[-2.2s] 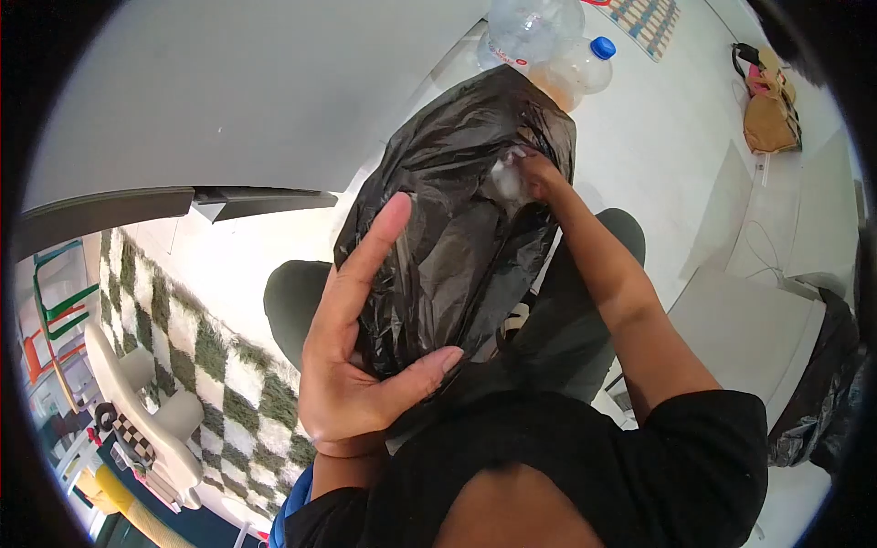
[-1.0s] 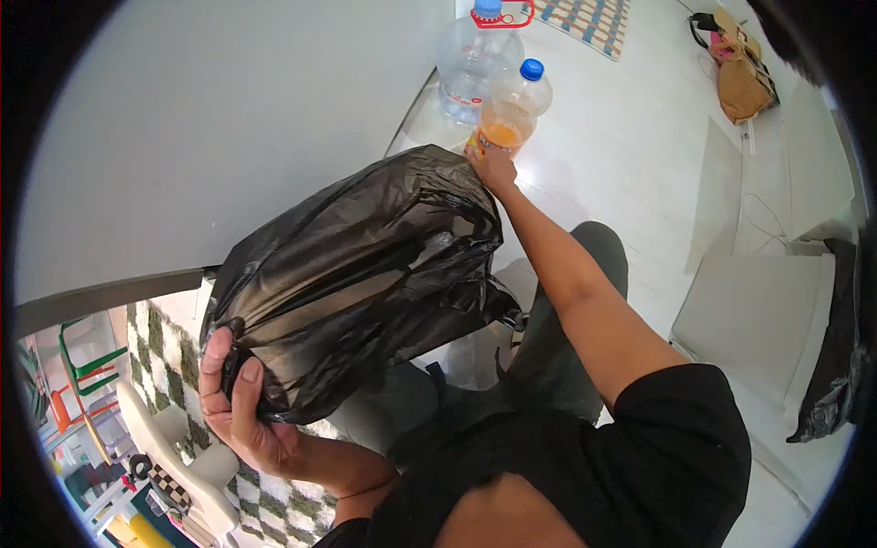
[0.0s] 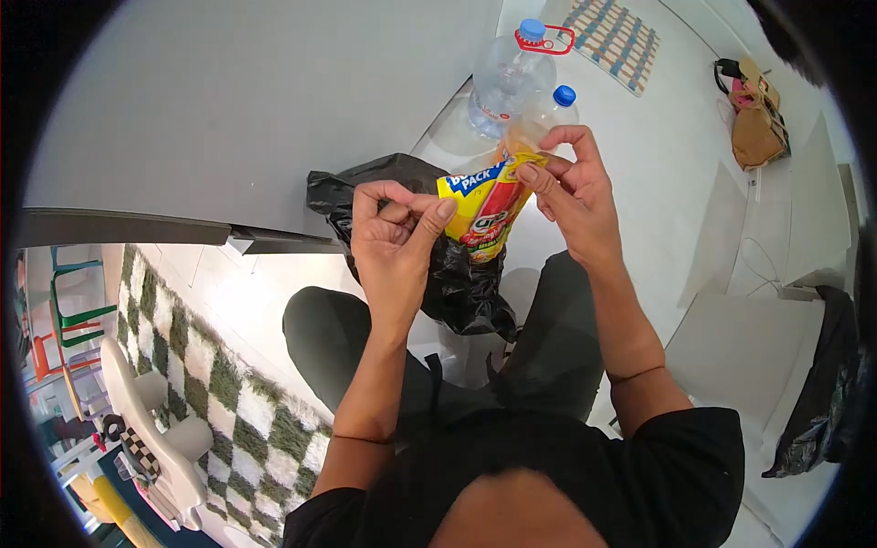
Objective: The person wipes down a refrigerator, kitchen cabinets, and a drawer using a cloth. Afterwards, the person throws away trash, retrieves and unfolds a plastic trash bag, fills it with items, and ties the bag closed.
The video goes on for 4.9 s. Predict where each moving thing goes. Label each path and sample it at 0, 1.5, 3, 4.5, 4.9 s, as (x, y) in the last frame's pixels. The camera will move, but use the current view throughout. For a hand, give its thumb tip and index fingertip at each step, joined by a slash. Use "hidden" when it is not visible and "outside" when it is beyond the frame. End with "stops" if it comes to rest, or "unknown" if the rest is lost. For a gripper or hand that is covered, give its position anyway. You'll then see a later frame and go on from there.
black plastic bag: (432, 253) (432, 253) (420, 271) (454, 269) (429, 302)
left hand: (449, 207)/(421, 184) (464, 215)/(456, 209) (398, 337)/(344, 186) (459, 233)/(443, 212) (434, 277)/(419, 257)
right hand: (522, 165)/(525, 154) (502, 219)/(506, 206) (447, 231)/(442, 225) (474, 202)/(490, 196) (404, 186)/(399, 176)

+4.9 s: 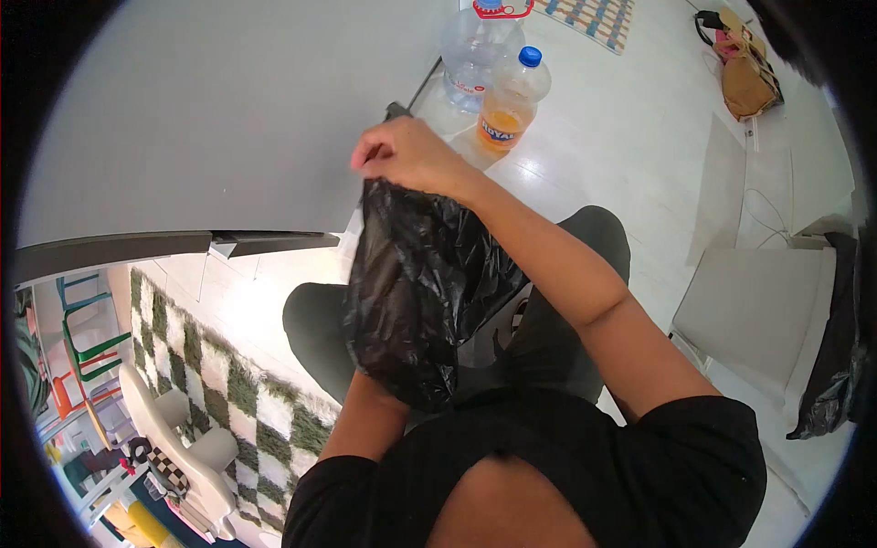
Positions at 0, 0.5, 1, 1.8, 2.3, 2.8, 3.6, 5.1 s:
black plastic bag: (418, 281) (398, 237) (391, 230) (127, 142) hidden hidden hidden hidden
left hand: (425, 257)/(408, 239) (413, 282)/(397, 265) (399, 268)/(383, 251) (508, 24)/(490, 27) unknown
right hand: (370, 168)/(365, 160) (484, 250)/(482, 188) (443, 204)/(451, 182) (273, 42)/outside unknown

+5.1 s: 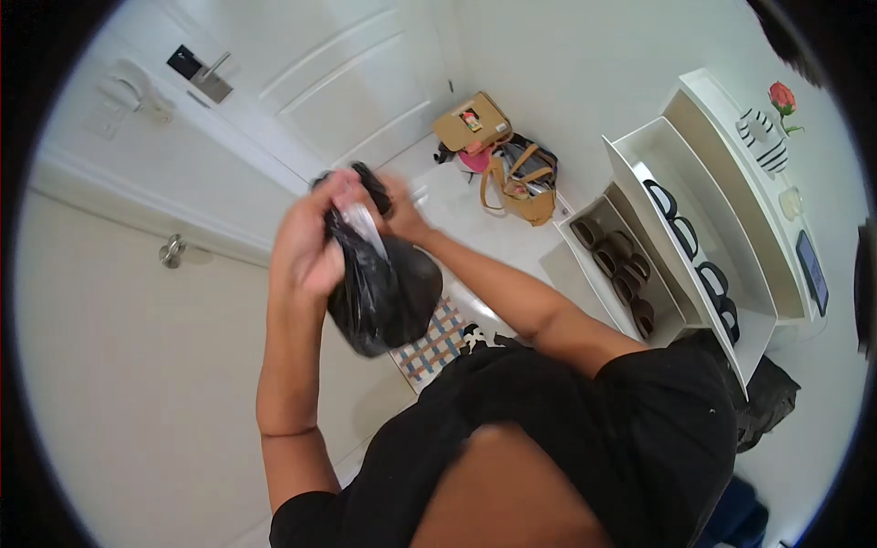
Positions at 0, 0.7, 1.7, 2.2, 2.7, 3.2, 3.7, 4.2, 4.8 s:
black plastic bag: (381, 274) (428, 99) (456, 63) (481, 81) (519, 107) (538, 143) (550, 180) (548, 160) (543, 168)
long clear plastic wrapper: (469, 301) (438, 197) (471, 125) (495, 131) (521, 125) hidden hidden hidden (552, 173)
left hand: (338, 173)/(348, 182) (399, 143)/(403, 148) (453, 85)/(453, 85) (474, 103)/(482, 101) (511, 133)/(508, 133) (534, 153)/(532, 152) (535, 172)/(531, 170) (540, 144)/(535, 146) (525, 164)/(541, 154)
right hand: (366, 212)/(364, 202) (454, 104)/(437, 98) (465, 84)/(468, 83) (505, 127)/(506, 125) (515, 128)/(527, 116) (530, 168)/(539, 161) (542, 190)/(547, 190) (547, 172)/(553, 169) (544, 180)/(551, 177)

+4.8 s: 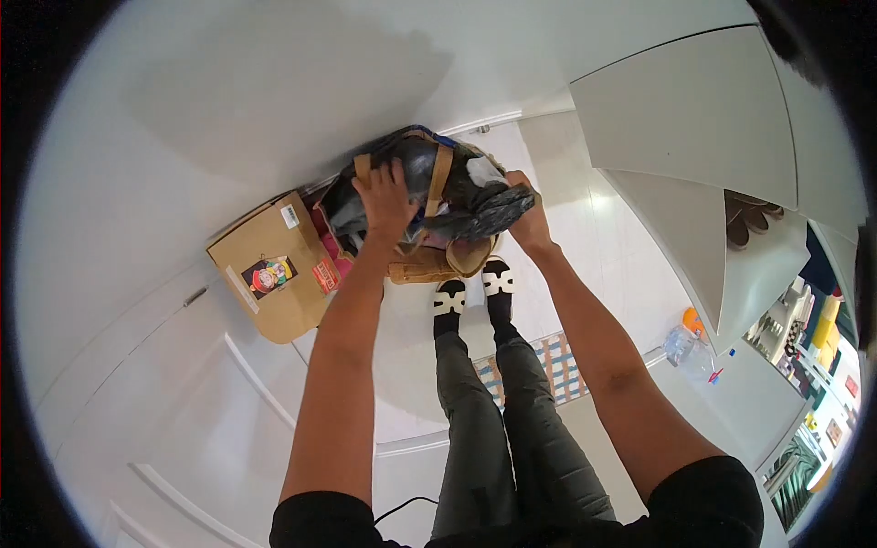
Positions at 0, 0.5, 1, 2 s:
black plastic bag: (486, 205) (438, 176) (560, 279) hidden
long clear plastic wrapper: (484, 171) (431, 149) hidden hidden
tan tote bag: (418, 203) (433, 222) (433, 222) hidden
left hand: (409, 203)/(394, 160) (407, 223)/(401, 185) (491, 433)/(511, 406) (798, 373)/(799, 364)
right hand: (497, 201)/(499, 182) (471, 197)/(468, 157) (607, 429)/(605, 417) (775, 399)/(773, 395)

